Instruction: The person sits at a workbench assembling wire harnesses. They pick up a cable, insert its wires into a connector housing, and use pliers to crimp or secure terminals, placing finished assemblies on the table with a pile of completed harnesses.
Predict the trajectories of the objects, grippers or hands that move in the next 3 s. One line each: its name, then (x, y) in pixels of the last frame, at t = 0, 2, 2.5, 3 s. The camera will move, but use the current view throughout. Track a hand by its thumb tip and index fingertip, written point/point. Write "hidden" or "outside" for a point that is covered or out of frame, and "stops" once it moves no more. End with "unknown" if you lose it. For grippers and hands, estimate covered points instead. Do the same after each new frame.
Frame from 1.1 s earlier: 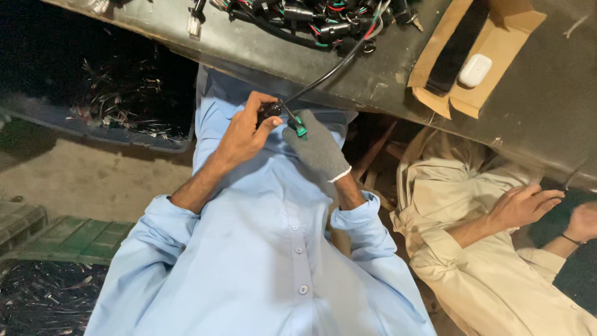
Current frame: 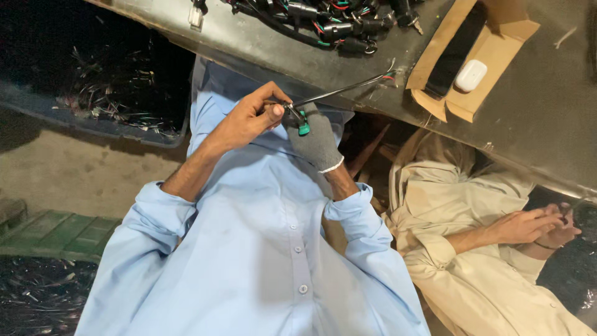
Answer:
green-handled pliers: (299, 120) (307, 64) stops
bunch of black wire harnesses: (317, 19) hidden hidden outside
right hand: (284, 116)/(293, 106) (296, 65)/(321, 42) stops

